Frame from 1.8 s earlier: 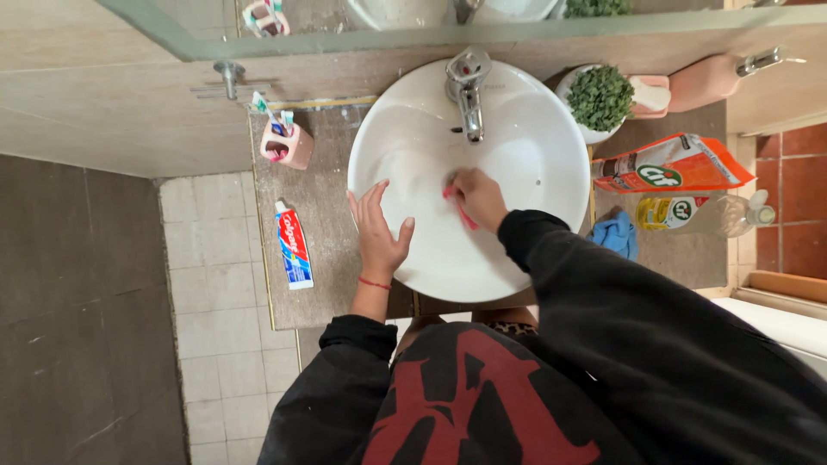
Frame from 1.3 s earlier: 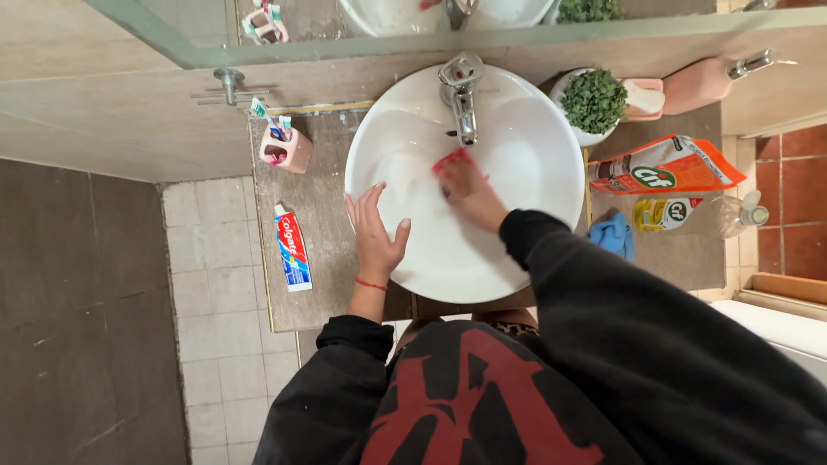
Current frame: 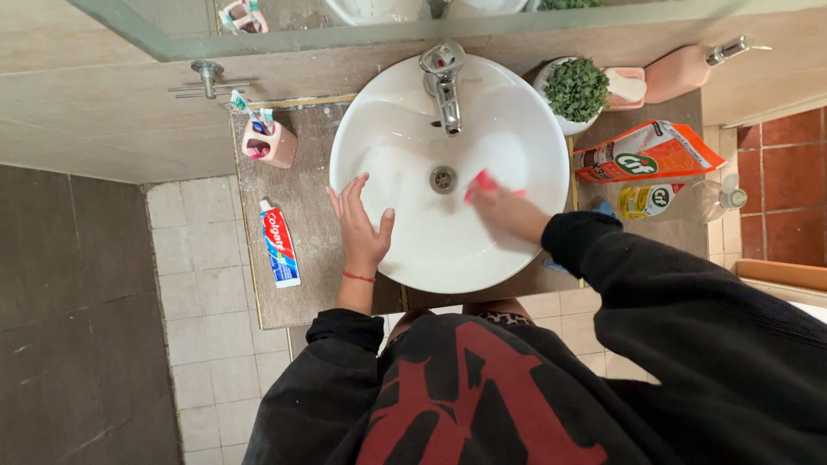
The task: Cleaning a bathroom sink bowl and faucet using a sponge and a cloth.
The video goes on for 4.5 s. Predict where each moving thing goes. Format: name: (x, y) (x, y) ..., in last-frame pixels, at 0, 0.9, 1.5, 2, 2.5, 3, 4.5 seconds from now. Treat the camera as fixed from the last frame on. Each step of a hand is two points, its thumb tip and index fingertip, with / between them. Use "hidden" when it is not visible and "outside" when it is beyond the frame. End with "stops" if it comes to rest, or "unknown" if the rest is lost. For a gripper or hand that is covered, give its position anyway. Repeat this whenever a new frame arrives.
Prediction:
pink sponge: (485, 189) (477, 160) (412, 232) (383, 175) (440, 246) (503, 155) (436, 169)
left hand: (394, 207)/(362, 177) (384, 211)/(359, 177) (336, 230)/(305, 207) (341, 219)/(305, 210) (344, 210)/(308, 202) (347, 214)/(308, 206) (348, 209)/(311, 200)
right hand: (488, 216)/(461, 203) (479, 186)/(457, 163) (421, 245)/(396, 245) (389, 191)/(367, 182) (437, 255)/(440, 260) (516, 178)/(483, 168) (441, 195)/(421, 179)

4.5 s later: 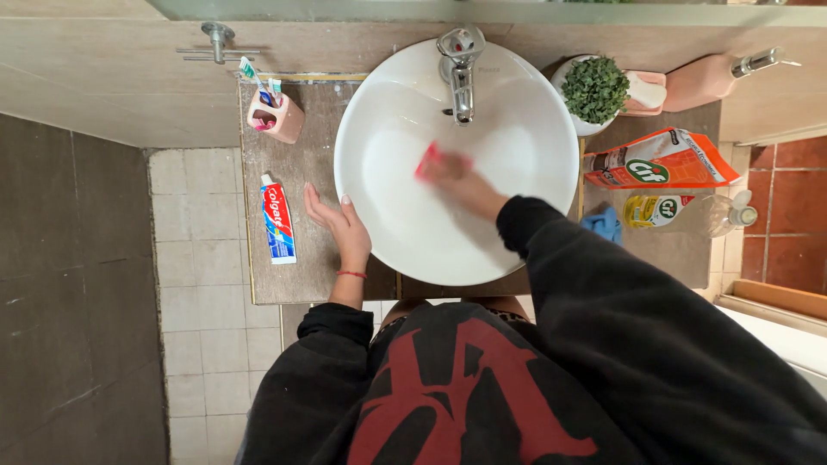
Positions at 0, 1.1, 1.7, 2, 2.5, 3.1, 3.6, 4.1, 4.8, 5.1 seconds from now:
pink sponge: (437, 164) (524, 124) (530, 221) (520, 205) (441, 244) (464, 188) (534, 161) (459, 200) (442, 164) (509, 133)
right hand: (440, 190)/(421, 173) (527, 148)/(521, 133) (526, 238)/(513, 238) (516, 225)/(515, 217) (446, 260)/(424, 251) (467, 209)/(452, 210) (542, 182)/(523, 183) (471, 207)/(438, 210) (454, 179)/(425, 172) (510, 156)/(491, 134)

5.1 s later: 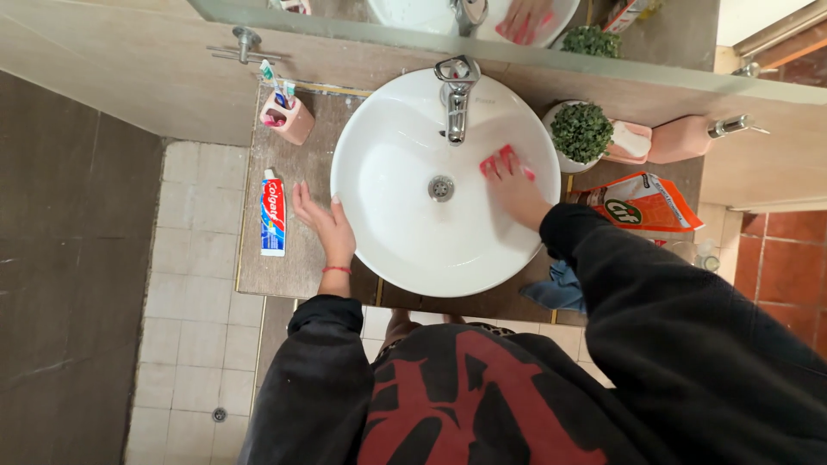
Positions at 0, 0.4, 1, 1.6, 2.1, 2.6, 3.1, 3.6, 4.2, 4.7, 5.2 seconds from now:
pink sponge: (504, 165) (423, 186) (376, 206) (350, 185) (421, 276) (368, 124) (391, 240) (386, 146) (388, 190) (443, 186) (451, 172)
left hand: (336, 201)/(303, 185) (338, 202)/(305, 184) (339, 199)/(311, 181) (280, 229)/(272, 212) (294, 232)/(281, 217) (285, 251)/(267, 232) (301, 237)/(288, 217) (277, 250)/(267, 231) (310, 235)/(299, 215) (299, 245)/(286, 226) (298, 237)/(288, 217)
right hand: (502, 187)/(487, 163) (435, 207)/(405, 193) (383, 227)/(357, 211) (355, 187)/(350, 160) (420, 275)/(399, 275) (359, 142)/(376, 112) (392, 259)/(376, 252) (387, 168)/(364, 149) (384, 214)/(367, 205) (449, 199)/(429, 188) (455, 177)/(449, 157)

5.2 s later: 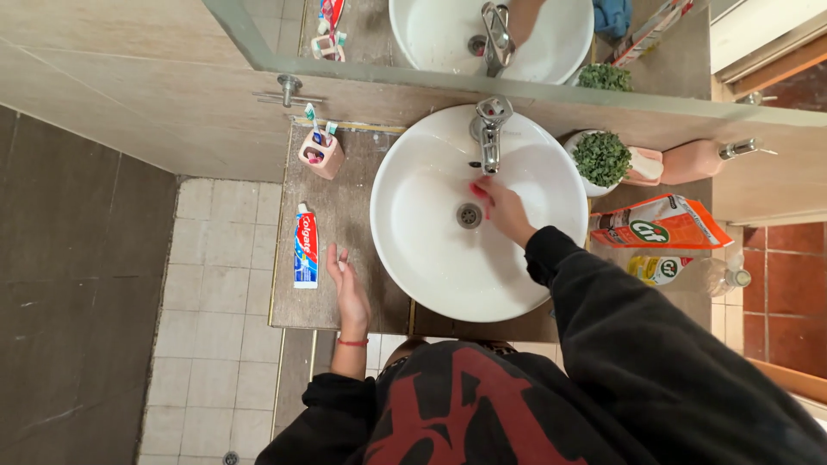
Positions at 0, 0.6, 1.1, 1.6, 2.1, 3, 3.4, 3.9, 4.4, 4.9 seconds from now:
pink sponge: (481, 192) (469, 179) (459, 182) (463, 172) (469, 182) (464, 183) (482, 184) (468, 168) (468, 174) (468, 190)
left hand: (343, 263)/(330, 244) (341, 261)/(332, 241) (348, 263)/(333, 242) (350, 267)/(335, 246) (348, 270)/(336, 250) (438, 217)/(411, 195) (471, 173)/(475, 170) (469, 173)/(464, 162) (458, 184)/(451, 172) (449, 170)/(464, 167)
right hand: (485, 197)/(477, 179) (470, 178)/(468, 176) (454, 164)/(458, 171) (464, 164)/(462, 156) (458, 170)/(466, 170) (460, 177)/(461, 156) (483, 178)/(479, 161) (485, 173)/(480, 169) (487, 186)/(481, 173) (471, 187)/(469, 180)

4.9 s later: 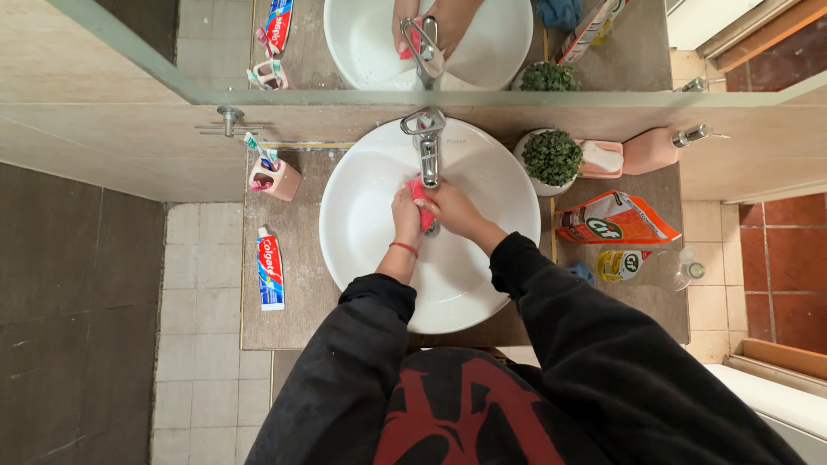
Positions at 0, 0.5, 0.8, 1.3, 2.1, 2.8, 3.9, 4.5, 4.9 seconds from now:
pink sponge: (421, 203) (399, 213) (380, 223) (386, 222) (404, 219) (397, 221) (426, 205) (447, 214) (445, 220)
left hand: (403, 183)/(420, 178) (378, 199)/(385, 201) (357, 210)/(368, 211) (368, 211)/(370, 214) (395, 214)/(392, 216) (386, 217)/(385, 220) (410, 181)/(430, 190) (461, 224)/(465, 229) (457, 233)/(452, 247)
right hand: (420, 201)/(419, 193) (426, 175)/(418, 175) (426, 167)/(419, 166) (431, 177)/(423, 176) (442, 143)/(439, 154) (408, 161)/(417, 183) (426, 192)/(425, 185) (443, 187)/(433, 189) (445, 186)/(441, 206)

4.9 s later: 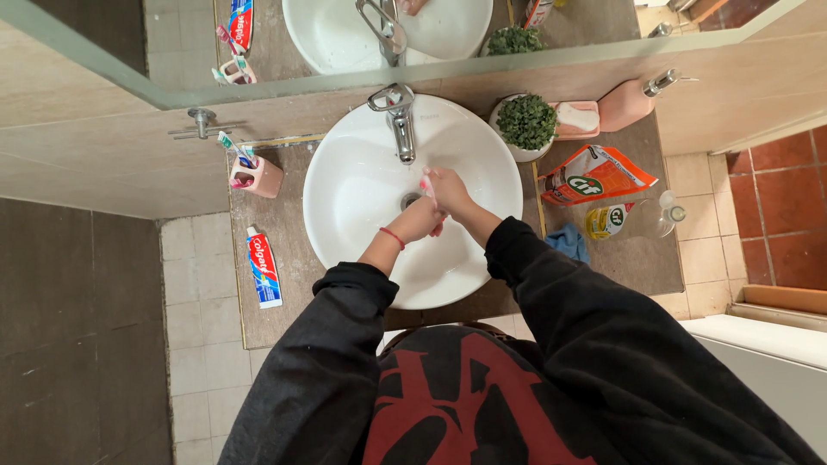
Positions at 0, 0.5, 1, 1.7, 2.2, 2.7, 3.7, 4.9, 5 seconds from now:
pink sponge: (430, 200) (431, 195) (531, 207) (540, 218) stops
blue cloth: (567, 245) (567, 245) (567, 245) (569, 260) (571, 231) (417, 190) (453, 138) (408, 114) (406, 112)
chrome faucet lever handle: (389, 98) (389, 98) (389, 98) (389, 98) (389, 98) (389, 98) (389, 104) (379, 116) (376, 116)
left hand: (443, 211)/(439, 225) (442, 213)/(427, 194) (404, 176)/(407, 166) (407, 177)/(410, 161) (406, 199)/(406, 186) (412, 187)/(407, 171) (373, 113)/(381, 124) (374, 122)/(376, 137) (374, 125)/(376, 140)
right hand: (426, 166)/(424, 187) (440, 194)/(441, 183) (544, 217)/(553, 210) (556, 261)/(584, 240) (604, 229)/(603, 216) (421, 164)/(416, 150) (474, 108)/(451, 106) (399, 109)/(395, 81) (397, 111)/(392, 80)

